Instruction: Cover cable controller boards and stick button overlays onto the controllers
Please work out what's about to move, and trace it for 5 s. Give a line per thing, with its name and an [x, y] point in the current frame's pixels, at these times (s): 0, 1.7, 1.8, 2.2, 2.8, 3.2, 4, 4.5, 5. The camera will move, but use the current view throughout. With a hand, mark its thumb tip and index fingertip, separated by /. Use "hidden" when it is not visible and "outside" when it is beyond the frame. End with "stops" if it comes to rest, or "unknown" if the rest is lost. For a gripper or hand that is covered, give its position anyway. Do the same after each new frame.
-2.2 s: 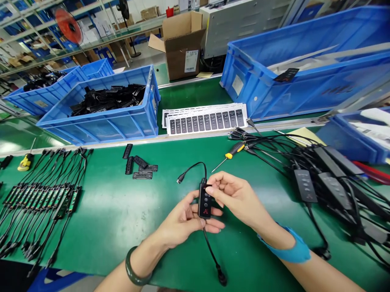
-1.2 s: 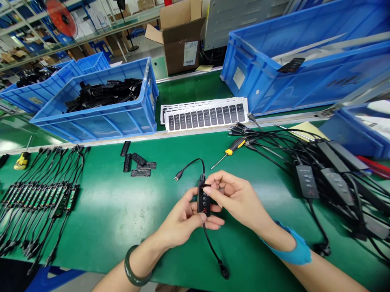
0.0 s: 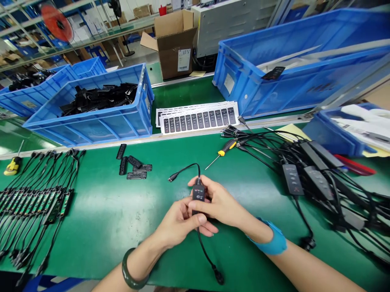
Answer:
black cable controller: [198, 200] [231, 222] [240, 226] [258, 223] [256, 224] [253, 225] [255, 229] [258, 230] [283, 246]
black cable controller: [292, 179] [292, 179] [292, 179] [283, 182] [259, 218] [260, 221] [270, 229] [274, 230] [330, 258]
black cable controller: hidden hidden hidden hidden [336, 152] [292, 190] [282, 223] [278, 224] [316, 238]
black cable controller: hidden hidden hidden hidden hidden hidden [277, 199] [274, 214] [301, 218]
black cable controller: hidden hidden hidden hidden hidden hidden [340, 184] [333, 181] [339, 199]
left hand: [211, 218]/[212, 209] [221, 224]/[227, 219] [230, 221]/[232, 217] [247, 219]/[246, 211] [244, 222]/[251, 209] [242, 223]/[248, 210] [241, 224]/[247, 215] [243, 227]/[266, 201] [293, 208]/[279, 198]
right hand: [189, 205]/[189, 189] [242, 230]/[230, 214] [277, 224]/[265, 218] [286, 193]/[287, 189] [314, 157]/[326, 153] [283, 194]/[272, 182] [280, 208]/[263, 194] [339, 188]/[327, 181] [340, 210]/[330, 194]

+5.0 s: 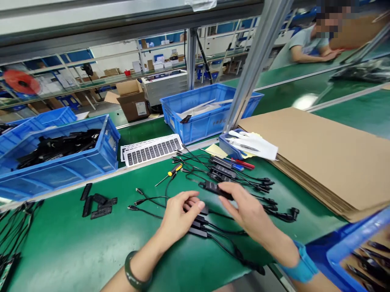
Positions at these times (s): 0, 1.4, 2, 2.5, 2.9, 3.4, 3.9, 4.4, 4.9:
black cable controller: [216, 190] [199, 200] [198, 203] [199, 200] [199, 190] [199, 199] [200, 204] [195, 205] [195, 205]
left hand: [201, 203]/[199, 199] [205, 202]/[199, 199] [202, 205]/[199, 197] [192, 196]/[187, 181] [160, 175]/[156, 167] [194, 240]/[195, 201] [196, 235]/[190, 197] [194, 236]/[183, 195] [194, 236]/[187, 198]
right hand: [223, 197]/[218, 188] [205, 208]/[192, 194] [204, 209]/[193, 203] [209, 202]/[194, 197] [211, 193]/[200, 188] [210, 199]/[202, 196] [203, 212]/[198, 205] [198, 232]/[194, 206] [191, 239]/[195, 204]

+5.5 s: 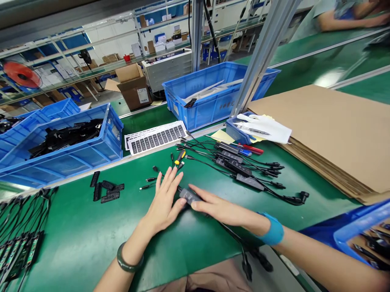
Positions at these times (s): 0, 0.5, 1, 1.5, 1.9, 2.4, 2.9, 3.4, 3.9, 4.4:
black cable controller: [190, 197] [179, 215] [175, 216] [177, 216] [205, 247] outside outside outside outside outside
black cable controller: [191, 209] [183, 210] [180, 211] [182, 211] [210, 239] outside outside outside outside outside
black cable controller: [193, 203] [187, 205] [184, 205] [186, 205] [215, 231] outside outside outside outside outside
black cable controller: [195, 198] [191, 200] [188, 201] [190, 201] [218, 224] outside outside outside outside outside
black cable controller: [197, 192] [195, 194] [192, 196] [194, 196] [221, 216] outside outside outside outside outside
left hand: [186, 200]/[186, 175] [182, 191]/[193, 181] [182, 192]/[193, 185] [173, 189]/[178, 183] [176, 193]/[197, 200] [236, 194]/[246, 193] outside outside [324, 233]/[369, 221] [318, 232]/[359, 219]
right hand: [191, 203]/[185, 191] [187, 186]/[185, 191] [187, 188]/[186, 190] [187, 189]/[182, 195] [215, 214]/[198, 233] outside outside outside unknown

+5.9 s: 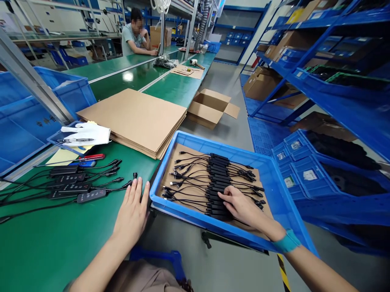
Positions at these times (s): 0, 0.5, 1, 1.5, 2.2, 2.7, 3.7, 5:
brown cardboard sheet: [134, 116] [134, 116] [134, 116] [134, 116] [134, 116] [134, 116] [148, 112] [245, 154]
left hand: [145, 207]/[149, 184] [144, 207]/[150, 183] [143, 207]/[149, 183] [145, 210]/[150, 184] [145, 209]/[149, 184] [147, 206]/[148, 183] [128, 174]/[120, 157] [135, 176]/[140, 168]
right hand: [225, 200]/[217, 196] [224, 191]/[218, 187] [222, 185]/[217, 182] [221, 175]/[218, 171] [222, 165]/[218, 165] [158, 143]/[160, 138] [153, 137]/[148, 134] [254, 94]/[264, 107]

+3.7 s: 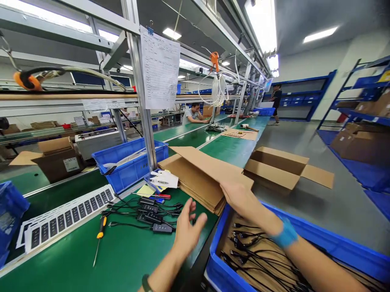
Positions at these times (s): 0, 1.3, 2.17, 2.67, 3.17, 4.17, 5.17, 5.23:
brown cardboard sheet: [210, 168] [366, 253] outside outside [250, 229] stops
bunch of black cable controllers: [152, 217] [152, 217] [152, 217] [152, 217] [153, 221] [133, 251] [137, 251] [137, 251]
left hand: [203, 214]/[193, 200] [210, 217]/[211, 213] outside/[256, 278] outside/[258, 284] [161, 241]/[164, 222] [127, 267]/[127, 251] [132, 270]/[132, 232] [132, 271]/[132, 230]
right hand: [218, 190]/[213, 187] [333, 172]/[360, 187] [302, 236]/[299, 239] unknown

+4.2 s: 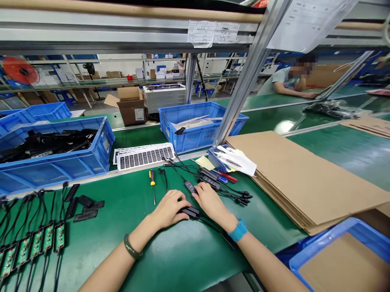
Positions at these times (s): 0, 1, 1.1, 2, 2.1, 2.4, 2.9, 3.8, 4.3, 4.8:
black cable controller: [208, 174] [208, 174] [208, 174] [203, 171] [197, 178] [195, 187] [185, 188] [180, 186] [192, 178] [197, 171]
left hand: [190, 220]/[190, 208] [196, 225]/[195, 195] [196, 226]/[195, 193] [194, 225]/[195, 192] [194, 225]/[195, 192] [194, 225]/[192, 186] [188, 224]/[184, 184] [185, 228]/[184, 189] [183, 229]/[186, 184] [185, 228]/[188, 182]
right hand: [196, 195]/[193, 192] [200, 194]/[195, 194] [200, 193]/[194, 193] [209, 177]/[204, 174] [206, 182]/[199, 179] [205, 194]/[193, 189] [199, 206]/[191, 192] [185, 223]/[187, 193] [194, 231]/[195, 185] [194, 224]/[190, 190]

